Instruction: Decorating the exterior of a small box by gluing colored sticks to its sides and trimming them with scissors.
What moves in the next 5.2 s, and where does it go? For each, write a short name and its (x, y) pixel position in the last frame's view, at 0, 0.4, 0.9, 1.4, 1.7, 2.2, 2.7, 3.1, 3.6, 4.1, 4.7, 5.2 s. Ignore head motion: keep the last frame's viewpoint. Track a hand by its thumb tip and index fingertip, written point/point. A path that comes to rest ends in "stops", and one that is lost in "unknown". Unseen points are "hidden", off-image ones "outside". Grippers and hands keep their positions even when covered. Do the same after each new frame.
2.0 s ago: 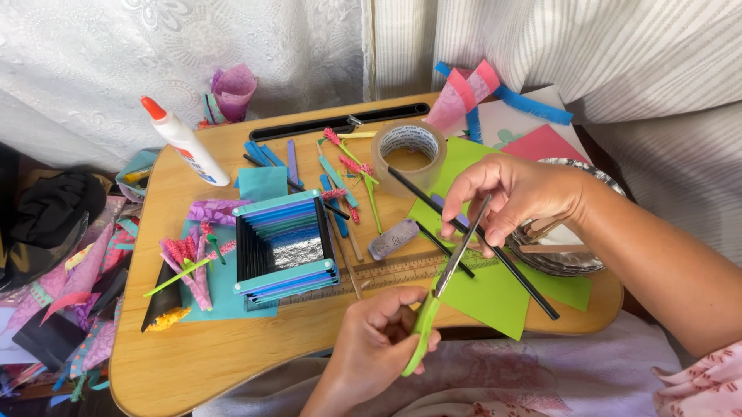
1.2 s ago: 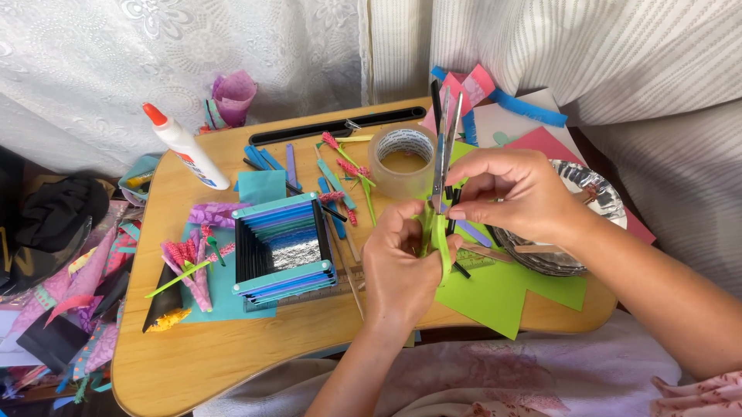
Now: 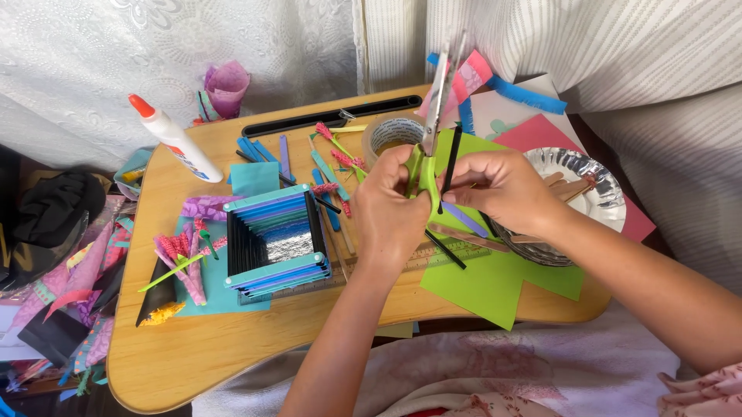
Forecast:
green-handled scissors: (428, 151) (438, 157) (432, 158) (429, 156) (427, 156) (427, 158) (412, 220) (433, 231) (430, 238) (383, 251) (408, 245) (411, 243)
black paper stick: (452, 160) (450, 175) (439, 173) (439, 174) (438, 174) (441, 176) (476, 174) (504, 183) (473, 170) (462, 183) (448, 199) (454, 205)
black paper stick: (441, 206) hidden hidden hidden hidden (437, 183) (475, 177) (499, 190) (470, 175) (456, 188) (439, 203) (446, 210)
left hand: (438, 182)/(420, 156) (427, 192)/(422, 163) (424, 191)/(419, 162) (428, 192)/(420, 164) (428, 193)/(421, 165) (429, 194)/(422, 169) (437, 265)/(420, 221) (447, 280)/(446, 237) (418, 289)/(405, 228) (375, 310)/(348, 244) (391, 306)/(378, 245) (395, 303)/(383, 242)
right hand: (440, 196)/(436, 181) (434, 201)/(427, 191) (427, 202)/(419, 192) (428, 200)/(423, 197) (428, 202)/(422, 199) (427, 203)/(419, 203) (491, 202)/(499, 205) (519, 207)/(510, 217) (481, 204)/(468, 203) (426, 210)/(421, 207) (463, 211)/(446, 216) (470, 216)/(450, 224)

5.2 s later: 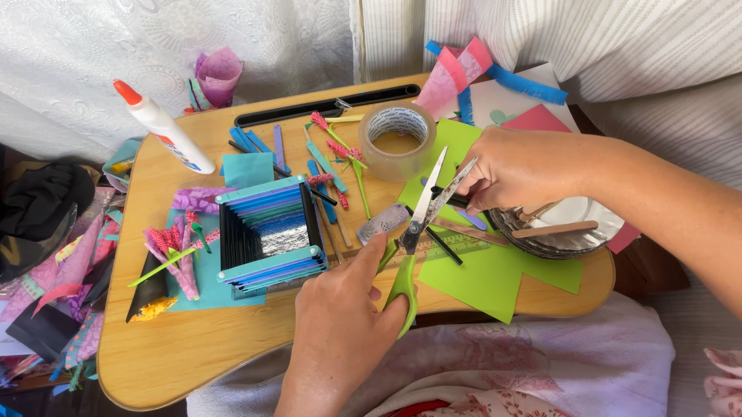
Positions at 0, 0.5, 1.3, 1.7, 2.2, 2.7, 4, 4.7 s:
green-handled scissors: (412, 235) (421, 227) (478, 177) (470, 185) (470, 203) (461, 206) (446, 209) (428, 210)
black paper stick: (454, 197) (469, 192) (532, 149) (515, 141) (524, 174) (515, 177) (501, 178) (498, 167)
black paper stick: (452, 202) (467, 197) (530, 152) (512, 144) (521, 178) (513, 180) (501, 182) (497, 170)
left hand: (395, 297)/(383, 235) (405, 280)/(400, 224) (489, 220)/(485, 216) (488, 228)/(481, 227) (460, 258)/(451, 198) (452, 255)/(443, 199) (436, 258)/(427, 202) (448, 253)/(445, 221)
right hand: (471, 208)/(450, 216) (487, 205)/(516, 194) (541, 168)/(571, 158) (540, 159)/(580, 150) (544, 192)/(558, 204) (537, 194)/(565, 204) (528, 191)/(541, 201) (533, 182)/(537, 183)

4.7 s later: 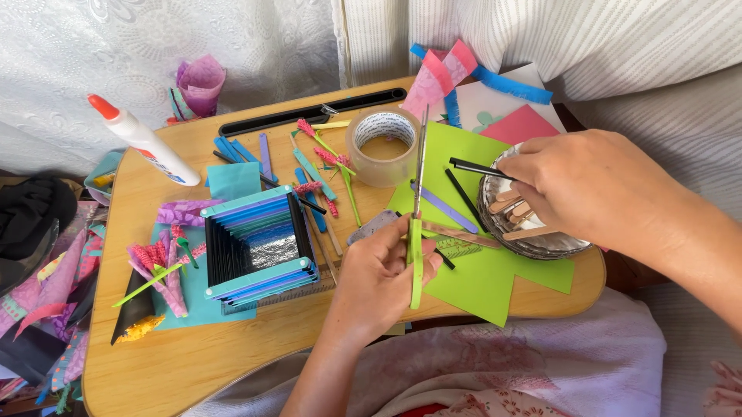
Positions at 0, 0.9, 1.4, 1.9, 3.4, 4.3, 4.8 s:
green-handled scissors: (416, 215) (434, 246) (431, 243) (432, 239) (402, 193) (434, 219) (429, 225)
black paper stick: (485, 169) (493, 165) (498, 188) (498, 190) (477, 224) (512, 186) (507, 188)
black paper stick: (483, 173) (493, 171) (497, 193) (497, 194) (504, 226) (530, 177) (524, 180)
left hand: (437, 258)/(434, 225) (453, 297)/(430, 235) (438, 290)/(404, 231) (436, 289)/(408, 230) (453, 238)/(425, 189) (431, 272)/(414, 210) (441, 270)/(419, 219)
right hand: (519, 184)/(524, 184) (481, 173)/(486, 162) (477, 186)/(489, 181) (477, 185)/(485, 178) (469, 214)/(454, 237) (500, 164)/(482, 206) (490, 171)/(476, 207)

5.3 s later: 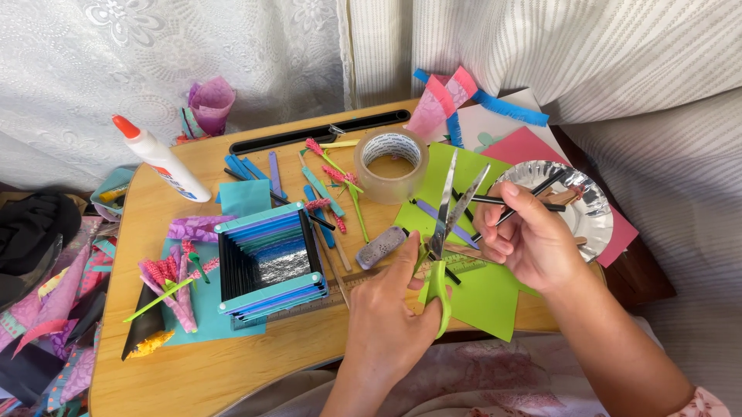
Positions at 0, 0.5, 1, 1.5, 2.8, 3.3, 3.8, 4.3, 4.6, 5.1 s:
green-handled scissors: (437, 246) (439, 247) (440, 249) (442, 251) (442, 249) (422, 230) (438, 205) (447, 206) (442, 214) (442, 214)
black paper stick: (510, 202) (510, 206) (510, 207) (512, 211) (513, 213) (517, 213) (534, 211) (515, 214) (509, 216) (502, 225)
black paper stick: (522, 203) (517, 208) (515, 208) (519, 211) (520, 214) (531, 213) (554, 211) (535, 210) (528, 211) (523, 215)
left hand: (439, 293)/(417, 234) (430, 298)/(417, 234) (436, 294)/(431, 240) (452, 298)/(430, 238) (444, 297)/(426, 238) (446, 270)/(450, 237) (433, 249)/(420, 242) (435, 245)/(434, 232) (439, 220)/(456, 210) (425, 229)/(429, 234)
right hand: (505, 190)/(495, 224) (498, 195)/(489, 227) (494, 194)/(489, 228) (500, 199)/(492, 228) (499, 199)/(490, 229) (505, 197)/(491, 230) (528, 194)/(508, 224) (503, 193)/(490, 226) (491, 196)/(485, 232) (479, 209)/(476, 240)

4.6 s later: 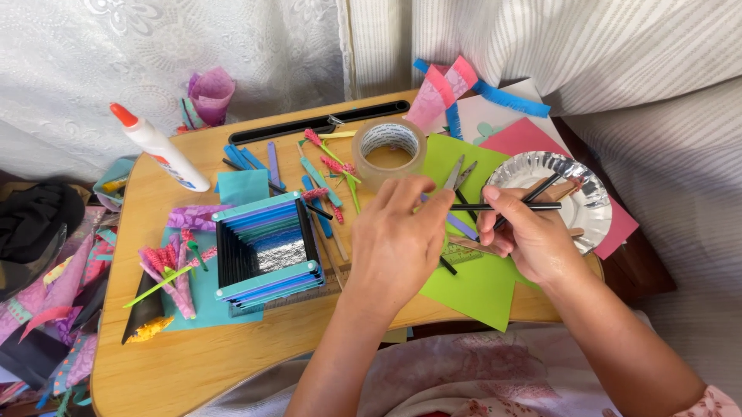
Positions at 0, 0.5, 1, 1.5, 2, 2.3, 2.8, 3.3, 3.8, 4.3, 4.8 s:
black paper stick: (506, 206) (497, 215) (503, 217) (512, 219) (493, 215) (444, 231) (401, 233) (268, 192) (189, 226) (212, 249) (218, 248)
black paper stick: (524, 202) (519, 205) (528, 204) (538, 206) (497, 204) (474, 194) (450, 175) (317, 131) (236, 151) (222, 154) (216, 168)
left hand: (434, 210)/(451, 200) (420, 218)/(424, 223) (430, 221)/(436, 229) (421, 218)/(419, 233) (455, 250)/(433, 226) (419, 259)/(414, 246) (394, 271)/(391, 256) (267, 193)/(236, 203) (182, 222)/(170, 213) (211, 234)/(193, 225) (218, 234)/(195, 225)
right hand: (488, 186)/(481, 222) (475, 200)/(472, 231) (483, 204)/(481, 236) (492, 207)/(486, 234) (449, 223)/(457, 241) (441, 228)/(436, 221) (405, 201)/(400, 198) (260, 164)/(268, 160) (196, 119)/(225, 176) (204, 184)/(214, 192) (207, 194)/(224, 197)

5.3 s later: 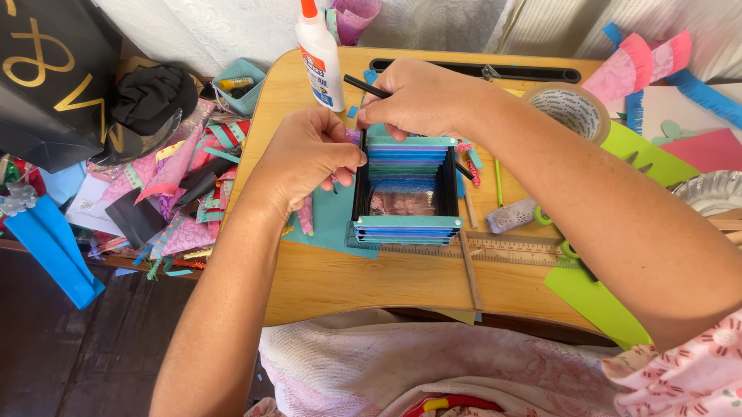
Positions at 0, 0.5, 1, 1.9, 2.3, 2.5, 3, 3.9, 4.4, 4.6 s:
left hand: (361, 162)/(343, 147) (363, 163)/(342, 150) (360, 164)/(342, 153) (361, 165)/(342, 155) (314, 185)/(314, 186) (345, 228)/(341, 213) (359, 234)/(348, 218) stops
right hand: (360, 118)/(377, 128) (362, 121)/(376, 132) (363, 121)/(381, 135) (365, 122)/(381, 138) (362, 126)/(387, 141) (361, 125)/(376, 140) (359, 125)/(382, 136) (365, 124)/(374, 136) (361, 125)/(380, 139) (363, 125)/(382, 140)

